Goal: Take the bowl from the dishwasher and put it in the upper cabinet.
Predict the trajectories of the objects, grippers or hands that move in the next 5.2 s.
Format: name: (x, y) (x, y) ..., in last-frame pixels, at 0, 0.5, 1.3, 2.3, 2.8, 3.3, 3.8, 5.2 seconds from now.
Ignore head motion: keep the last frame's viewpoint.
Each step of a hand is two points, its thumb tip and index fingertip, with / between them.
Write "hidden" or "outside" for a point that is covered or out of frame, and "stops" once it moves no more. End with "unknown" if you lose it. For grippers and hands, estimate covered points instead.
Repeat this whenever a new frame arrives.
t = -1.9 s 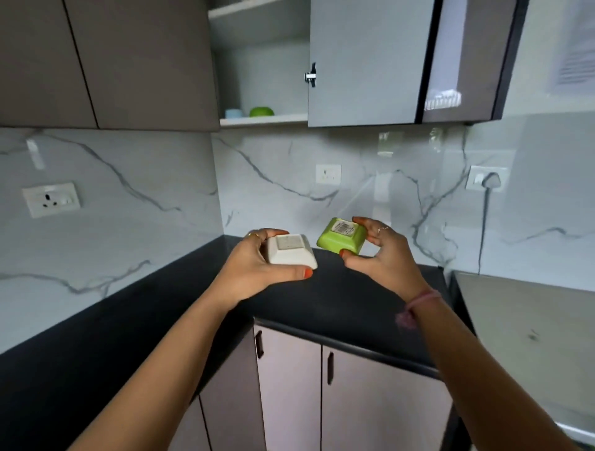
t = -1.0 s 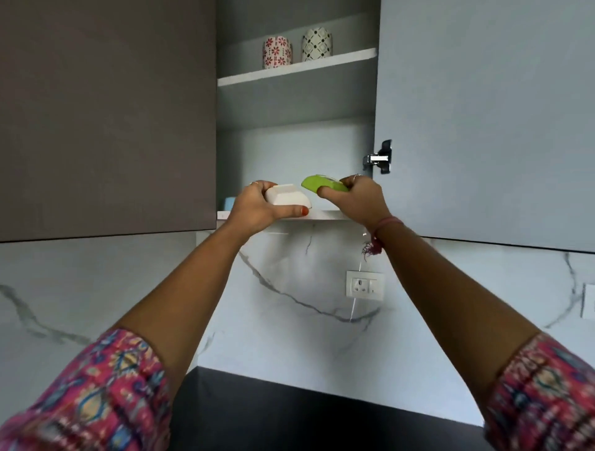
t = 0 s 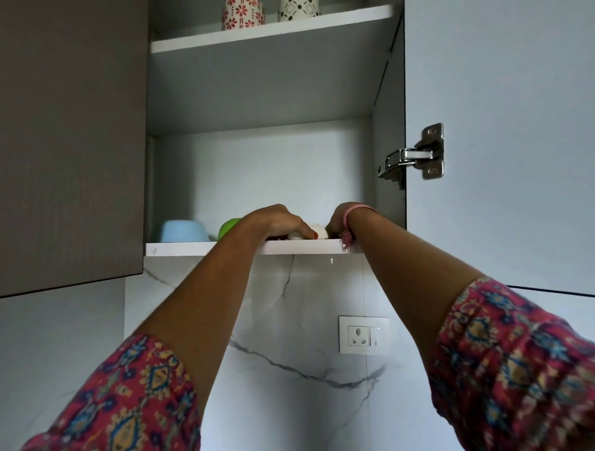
brown upper cabinet door: (507, 135) (507, 135) (507, 135) outside outside outside (265, 68) (297, 124)
left hand: (316, 235)/(298, 237) (303, 226)/(285, 204) (438, 353)/(429, 311) unknown
right hand: (330, 236)/(339, 239) (353, 225)/(345, 212) outside unknown

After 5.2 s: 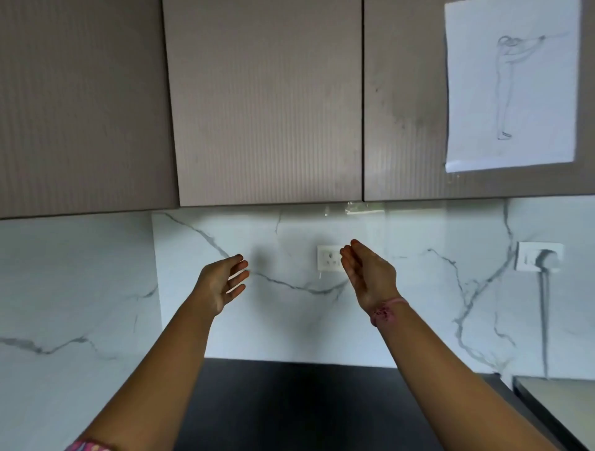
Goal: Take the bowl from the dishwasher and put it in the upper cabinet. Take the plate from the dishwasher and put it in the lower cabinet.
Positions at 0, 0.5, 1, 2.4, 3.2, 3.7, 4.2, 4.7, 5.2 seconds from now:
left hand: (241, 259)/(245, 260) (364, 418)/(372, 415) outside unknown
right hand: (352, 245)/(348, 244) (547, 396)/(536, 391) outside unknown

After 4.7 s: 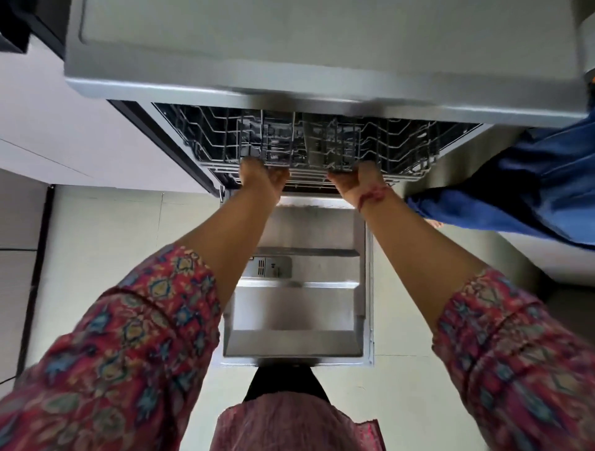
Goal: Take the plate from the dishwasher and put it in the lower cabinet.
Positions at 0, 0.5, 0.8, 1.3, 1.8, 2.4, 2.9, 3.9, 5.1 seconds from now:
upper dishwasher rack with spray arm: (302, 139) (305, 127) stops
lower dishwasher rack with cutlery basket: (298, 166) (298, 166) (298, 166) (290, 159) (293, 200) (293, 245) (294, 259) (295, 253) (295, 253)
light grey speckled plate: (252, 93) (252, 93) (252, 93) (252, 93) (252, 93) (252, 93) (252, 93) (242, 234) (213, 300)
brown speckled plate: (280, 97) (280, 97) (280, 97) (280, 97) (280, 97) (280, 97) (280, 97) (280, 97) (277, 214)
left hand: (255, 159)/(267, 160) (254, 150)/(273, 140) (262, 201)/(268, 200) (275, 221)/(276, 212) (287, 268)/(282, 249) (280, 317)/(280, 316) (276, 341)/(278, 344) (230, 317)/(236, 315) (160, 307)/(183, 296)
right hand: (349, 166)/(341, 161) (346, 162)/(330, 160) (315, 184)/(312, 167) (307, 183)/(307, 179) (305, 252)/(303, 249) (302, 323)/(300, 319) (300, 336)/(303, 340) (240, 268)/(238, 266) (271, 241)/(269, 239)

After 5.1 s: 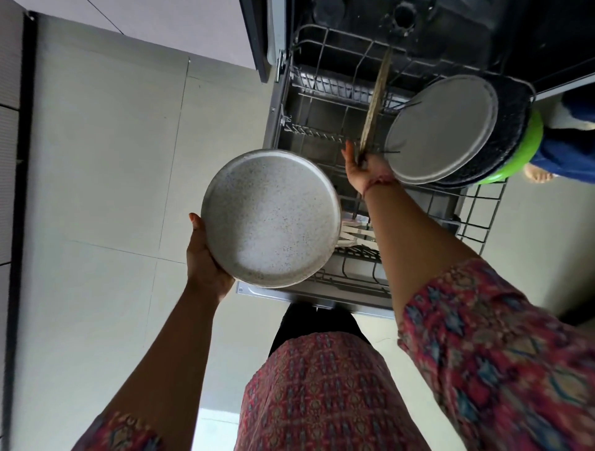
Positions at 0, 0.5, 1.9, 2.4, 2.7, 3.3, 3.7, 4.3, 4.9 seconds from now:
brown speckled plate: (375, 107) (333, 137) (322, 227) (334, 232) (311, 254) hidden hidden hidden hidden
off-white speckled plate: (441, 129) (441, 129) (446, 131) (457, 132) (390, 204) (347, 228) (360, 226) (398, 214) (389, 224)
black speckled plate: (504, 135) (504, 135) (504, 135) (504, 135) (504, 135) (504, 135) (504, 135) (490, 132) (521, 129)
left hand: (194, 213)/(228, 204) (204, 217)/(233, 209) (261, 218)/(277, 209) (262, 220)/(285, 207) (265, 213)/(292, 201) (230, 206)/(280, 189) (255, 198)/(306, 196) (314, 203)/(350, 193) (302, 219)/(334, 205)
right hand: (361, 146)/(353, 145) (370, 191)/(367, 178) (439, 162)/(442, 165) (461, 169)/(466, 174) (409, 270)/(398, 245) (434, 250)/(448, 215) (459, 187)/(428, 187) (490, 169)/(503, 165) (539, 176)/(532, 174)

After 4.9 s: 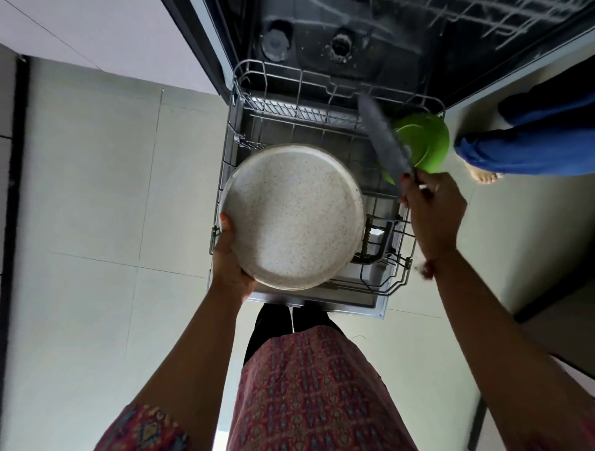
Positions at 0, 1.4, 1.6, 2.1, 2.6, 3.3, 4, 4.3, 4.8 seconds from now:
black speckled plate: (385, 138) (330, 220) (329, 220) (320, 226) (310, 233) outside hidden hidden hidden
green divided plate: (420, 145) (420, 145) (420, 145) (426, 146) (433, 146) (137, 312) outside outside outside
left hand: (224, 216)/(255, 205) (264, 212)/(279, 205) (259, 215)/(280, 205) unknown
right hand: (406, 174)/(408, 172) (399, 181)/(384, 168) (418, 185)/(417, 183) unknown

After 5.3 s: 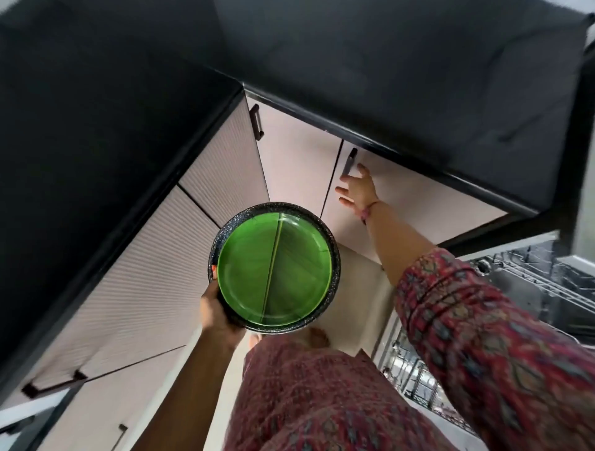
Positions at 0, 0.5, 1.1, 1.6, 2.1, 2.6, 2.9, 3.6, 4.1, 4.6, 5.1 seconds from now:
black speckled plate: (216, 253) (197, 191) (217, 205) (224, 268) (246, 284) (286, 246) (323, 225) (377, 203) (378, 199) (379, 193) (379, 191)
green divided plate: (274, 268) (239, 218) (253, 241) (262, 311) (285, 331) (321, 288) (354, 256) (386, 186) (387, 182) (388, 178) (389, 176)
pale pink lower cabinet door: (404, 205) (404, 209) (417, 238) (426, 276) (440, 287) (468, 268) stops
left hand: (227, 274)/(248, 269) (198, 209)/(221, 212) (217, 219)/(237, 228) (222, 285)/(244, 292) (244, 304)/(265, 305) (285, 258)/(301, 262) (323, 230)/(337, 231) (346, 177)/(348, 169) (350, 168)/(351, 168) (364, 170)/(364, 173) (366, 172)/(367, 170)
right hand: (345, 179)/(354, 165) (330, 177)/(337, 170) (321, 252)/(342, 244) (394, 344)/(424, 349) (436, 389)/(454, 388) (380, 281)/(359, 274) (393, 249)/(386, 246) (413, 193)/(410, 196) (419, 198)/(421, 192) (414, 189)/(413, 188) (411, 187)/(420, 186)

